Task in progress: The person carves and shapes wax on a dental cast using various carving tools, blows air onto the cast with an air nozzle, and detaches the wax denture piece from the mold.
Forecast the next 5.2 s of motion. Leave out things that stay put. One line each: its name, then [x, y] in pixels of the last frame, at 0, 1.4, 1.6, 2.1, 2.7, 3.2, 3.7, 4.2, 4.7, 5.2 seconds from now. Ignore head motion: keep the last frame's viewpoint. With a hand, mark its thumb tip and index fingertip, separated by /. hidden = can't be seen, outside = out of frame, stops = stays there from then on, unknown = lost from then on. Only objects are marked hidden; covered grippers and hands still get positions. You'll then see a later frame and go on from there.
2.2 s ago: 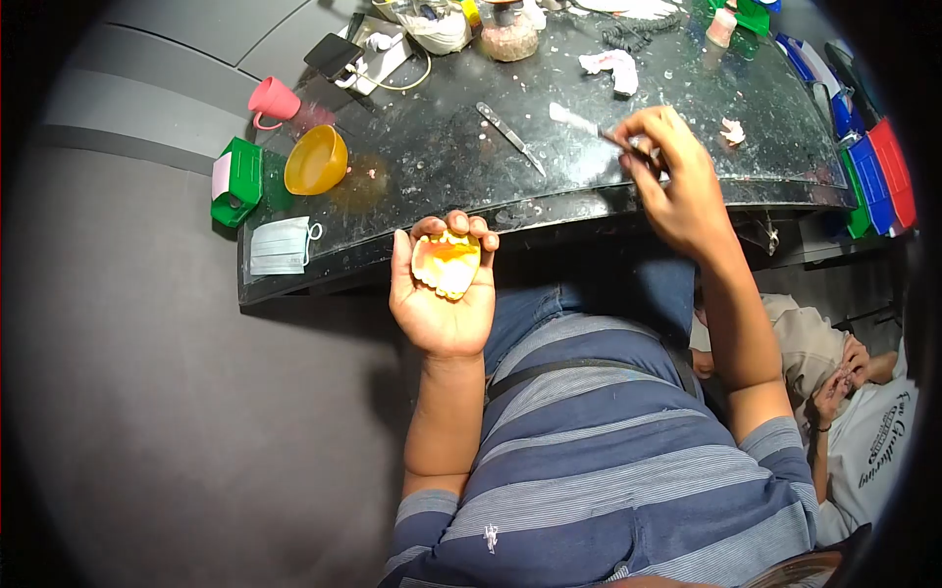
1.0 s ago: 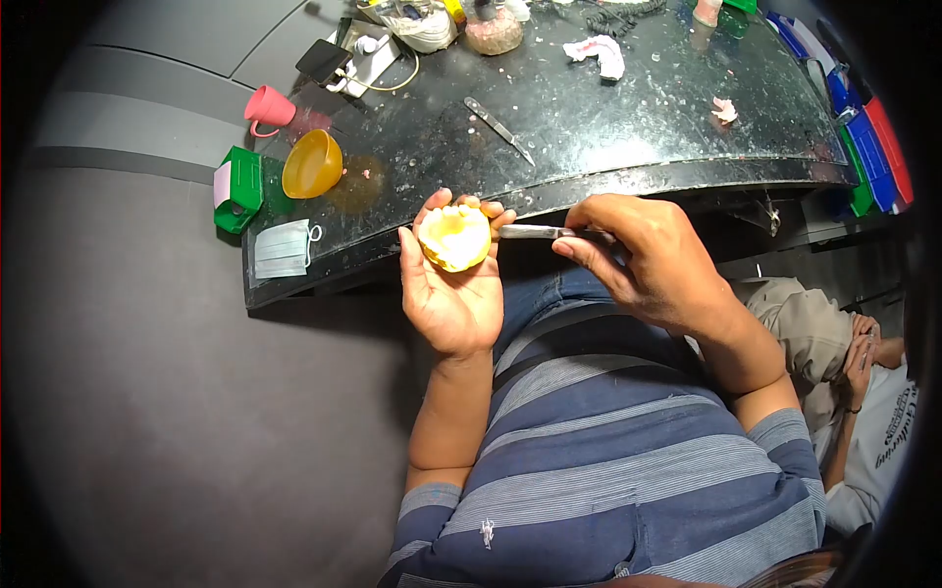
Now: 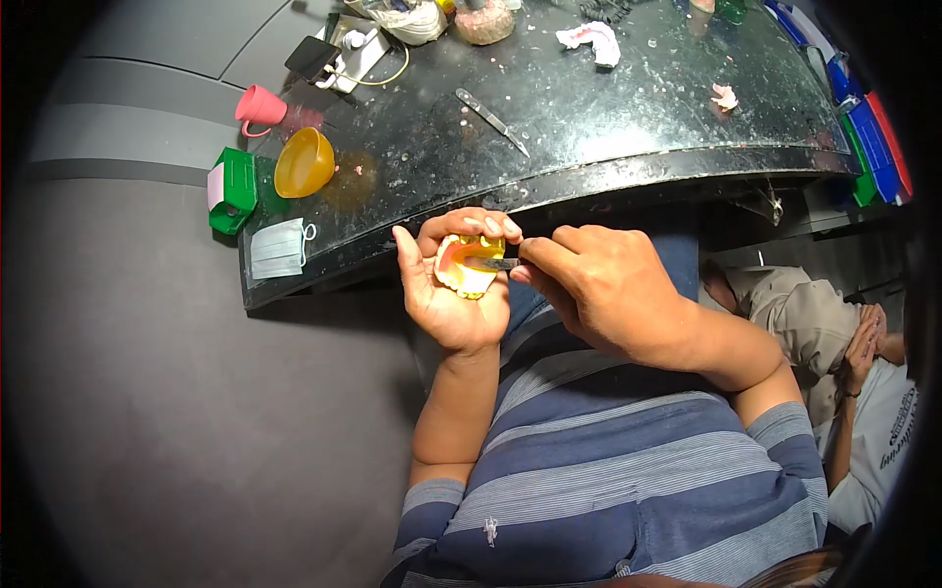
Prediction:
left hand: [389, 232]/[469, 230] [413, 228]/[480, 242] [410, 228]/[476, 239] [418, 228]/[482, 243] [430, 223]/[489, 244] [429, 223]/[484, 240] [431, 221]/[484, 240] [416, 221]/[469, 229] stops
right hand: [532, 275]/[544, 255] [520, 281]/[526, 273] [519, 279]/[522, 265] [520, 279]/[519, 266] [527, 279]/[523, 271] [526, 277]/[523, 273] [527, 275]/[523, 270] [528, 263]/[544, 265] [536, 272]/[553, 276] [530, 281]/[535, 275]

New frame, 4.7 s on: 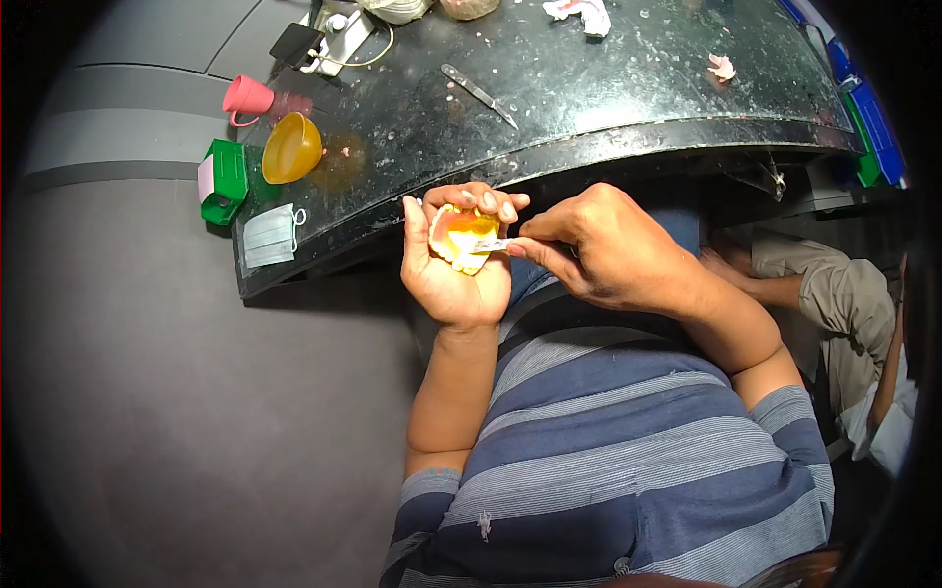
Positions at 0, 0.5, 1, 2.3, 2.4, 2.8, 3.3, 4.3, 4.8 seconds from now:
yellow dental cast: [465, 240] [463, 243] [460, 241] [462, 180] [462, 180] [459, 178] [457, 175] [457, 170] [478, 188]
pink wax denture piece: [443, 226] [442, 229] [438, 227] [443, 169] [443, 168] [440, 165] [440, 162] [443, 154] [498, 182]
metal wax knife: [505, 245] [498, 251] [495, 251] [494, 188] [493, 187] [488, 187] [483, 184] [485, 177] [560, 178]
left hand: [403, 197]/[461, 203] [400, 201]/[459, 205] [397, 200]/[457, 205] [405, 166]/[452, 137] [404, 163]/[451, 137] [411, 163]/[442, 133] [424, 150]/[436, 136] [419, 150]/[442, 130] [442, 186]/[480, 138]
right hand: [525, 247]/[544, 251] [519, 256]/[524, 250] [514, 249]/[532, 257] [506, 193]/[523, 205] [507, 193]/[524, 205] [505, 191]/[524, 204] [504, 185]/[523, 200] [506, 181]/[521, 192] [499, 190]/[560, 215]

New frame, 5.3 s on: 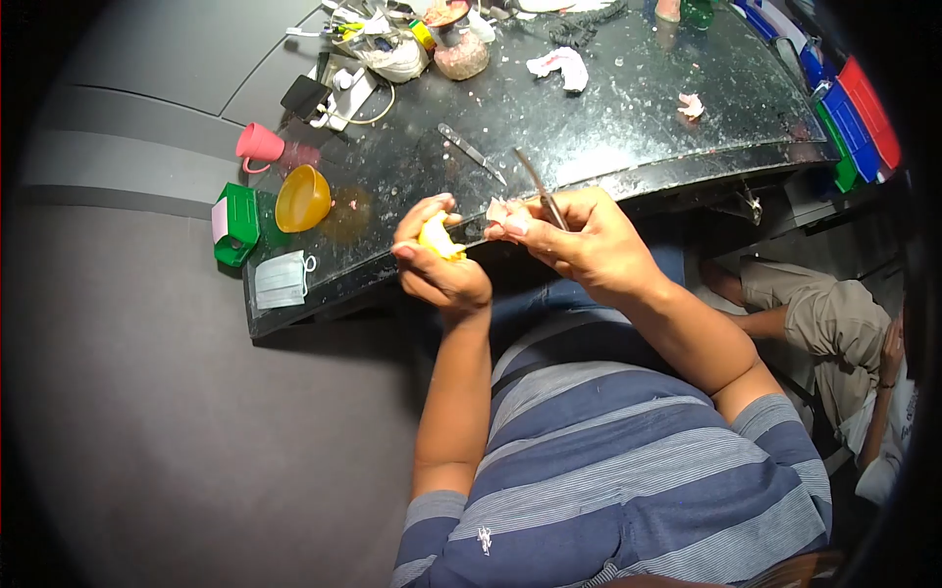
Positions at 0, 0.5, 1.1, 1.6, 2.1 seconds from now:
yellow dental cast: [439, 238] [398, 176] [373, 175] stops
pink wax denture piece: [506, 216] [502, 177] [484, 172] [484, 183] [475, 184]
metal wax knife: [551, 207] [572, 156] [550, 149] [550, 165] [548, 159]
left hand: [397, 250]/[434, 200] [375, 147]/[389, 154] [461, 191]/[463, 178] [462, 188]/[466, 178] [440, 192]/[467, 177]
right hand: [508, 215]/[506, 239] [524, 188]/[506, 187] [500, 195]/[485, 177] [502, 208]/[485, 184] [498, 180]/[487, 171]

